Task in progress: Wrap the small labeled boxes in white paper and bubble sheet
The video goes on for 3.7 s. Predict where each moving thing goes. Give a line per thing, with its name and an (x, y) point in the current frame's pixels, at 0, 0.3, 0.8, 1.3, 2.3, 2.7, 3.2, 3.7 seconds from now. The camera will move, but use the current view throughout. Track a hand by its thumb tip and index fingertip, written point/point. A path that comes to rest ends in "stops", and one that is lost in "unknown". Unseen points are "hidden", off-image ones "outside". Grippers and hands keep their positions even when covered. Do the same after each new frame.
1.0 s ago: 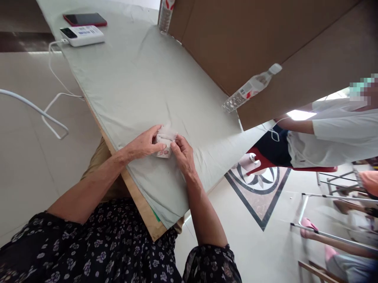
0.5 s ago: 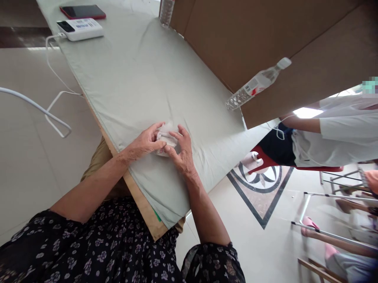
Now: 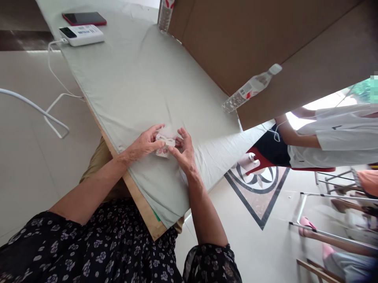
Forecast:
left hand: (167, 143)/(165, 126) (166, 142)/(163, 124) (166, 142)/(163, 124) (165, 141)/(162, 121) (154, 129)/(153, 116) (160, 147)/(161, 119) (156, 141)/(155, 116) (161, 142)/(159, 121)
right hand: (168, 146)/(179, 127) (168, 143)/(176, 126) (168, 142)/(175, 128) (170, 121)/(172, 115) (174, 147)/(188, 127) (160, 150)/(174, 124) (169, 147)/(176, 132) (168, 141)/(165, 141)

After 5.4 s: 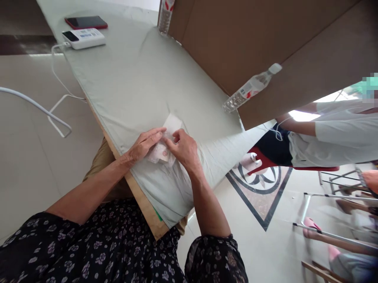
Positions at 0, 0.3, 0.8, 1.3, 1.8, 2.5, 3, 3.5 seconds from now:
small box with red label: (164, 153) (166, 148) (169, 145) (169, 145) (169, 145) (203, 140) (208, 147) (208, 147)
white bubble wrap sheet: (165, 141) (175, 134) (172, 133) (171, 133) (168, 142) (167, 138) stops
left hand: (163, 134)/(168, 130) (175, 138)/(169, 122) (147, 126)/(145, 128) (159, 130)/(165, 123) (153, 149)/(153, 146) (162, 156)/(161, 131) (165, 155)/(166, 130) (160, 158)/(162, 131)
right hand: (166, 138)/(173, 140) (189, 130)/(187, 134) (191, 132)/(191, 132) (186, 132)/(183, 128) (173, 170)/(167, 168) (197, 143)/(205, 131) (166, 148)/(168, 135) (177, 155)/(182, 145)

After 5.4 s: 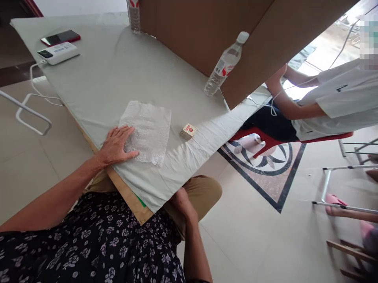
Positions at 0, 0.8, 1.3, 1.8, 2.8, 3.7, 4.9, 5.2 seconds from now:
small box with red label: (188, 132) (188, 132) (188, 132) (188, 132) (178, 147) (145, 134) (140, 132) (140, 132)
left hand: (136, 151)/(135, 129) (138, 150)/(135, 129) (139, 150)/(136, 129) (140, 153)/(137, 129) (140, 154)/(138, 127) (140, 154)/(138, 127) (129, 150)/(132, 152) (131, 148)/(133, 148)
right hand: (172, 185)/(171, 184) (233, 143)/(217, 137) unknown

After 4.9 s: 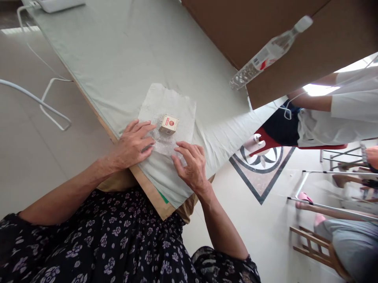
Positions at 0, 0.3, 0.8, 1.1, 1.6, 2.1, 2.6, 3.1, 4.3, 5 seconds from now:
white bubble wrap sheet: (167, 121) (168, 121) (171, 112) (170, 111) (171, 115) (170, 116) (168, 115) (167, 114) (178, 117) (179, 121)
left hand: (151, 144)/(153, 145) (156, 143)/(157, 143) (163, 128)/(160, 129) (168, 126)/(163, 126) (170, 124)/(163, 126) (169, 126)/(165, 126) (146, 120)/(145, 114) (153, 124)/(147, 119) (167, 129)/(168, 131) (167, 130)/(171, 132)
right hand: (173, 154)/(172, 150) (166, 153)/(164, 149) (174, 135)/(173, 138) (175, 124)/(176, 128) (171, 125)/(173, 130) (182, 128)/(178, 128) (165, 133)/(161, 130) (162, 132)/(161, 130) (178, 138)/(169, 137) (182, 131)/(197, 121)

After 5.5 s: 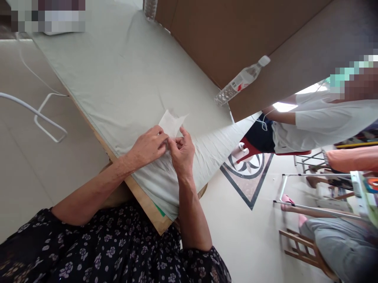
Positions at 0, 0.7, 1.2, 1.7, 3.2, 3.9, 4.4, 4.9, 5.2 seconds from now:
white bubble wrap sheet: (171, 129) (166, 127) (168, 128) (168, 128) (163, 148) (167, 139) (169, 135) (168, 136) (166, 138)
left hand: (162, 143)/(166, 143) (162, 140)/(160, 136) (163, 142)/(164, 136) (163, 144)/(166, 140) (153, 151)/(161, 137) (167, 141)/(166, 136) (168, 143)/(165, 130) (168, 143)/(166, 136) (167, 142)/(170, 134)
right hand: (168, 138)/(177, 126) (167, 145)/(162, 125) (174, 143)/(170, 124) (169, 130)/(174, 126) (165, 150)/(160, 137) (168, 142)/(167, 134) (168, 143)/(177, 123) (167, 143)/(171, 130) (165, 142)/(164, 134)

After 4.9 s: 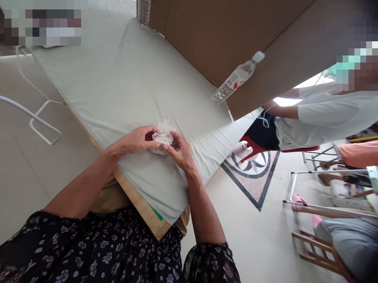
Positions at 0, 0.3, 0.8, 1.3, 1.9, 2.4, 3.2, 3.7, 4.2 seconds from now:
small box with red label: (161, 145) (160, 146) (161, 144) (160, 144) (162, 142) (162, 141) (162, 142) (161, 138) (161, 136)
left hand: (162, 145)/(161, 139) (162, 144)/(165, 135) (162, 138)/(161, 125) (161, 138)/(159, 119) (160, 139)/(159, 120) (161, 136)/(160, 121) (159, 135)/(161, 122) (158, 131)/(159, 119) (157, 134)/(157, 120)
right hand: (161, 145)/(167, 132) (160, 144)/(159, 136) (160, 140)/(168, 125) (161, 141)/(169, 124) (169, 128)/(168, 123) (163, 127)/(165, 125) (167, 149)/(164, 140) (157, 144)/(165, 125) (161, 142)/(158, 133)

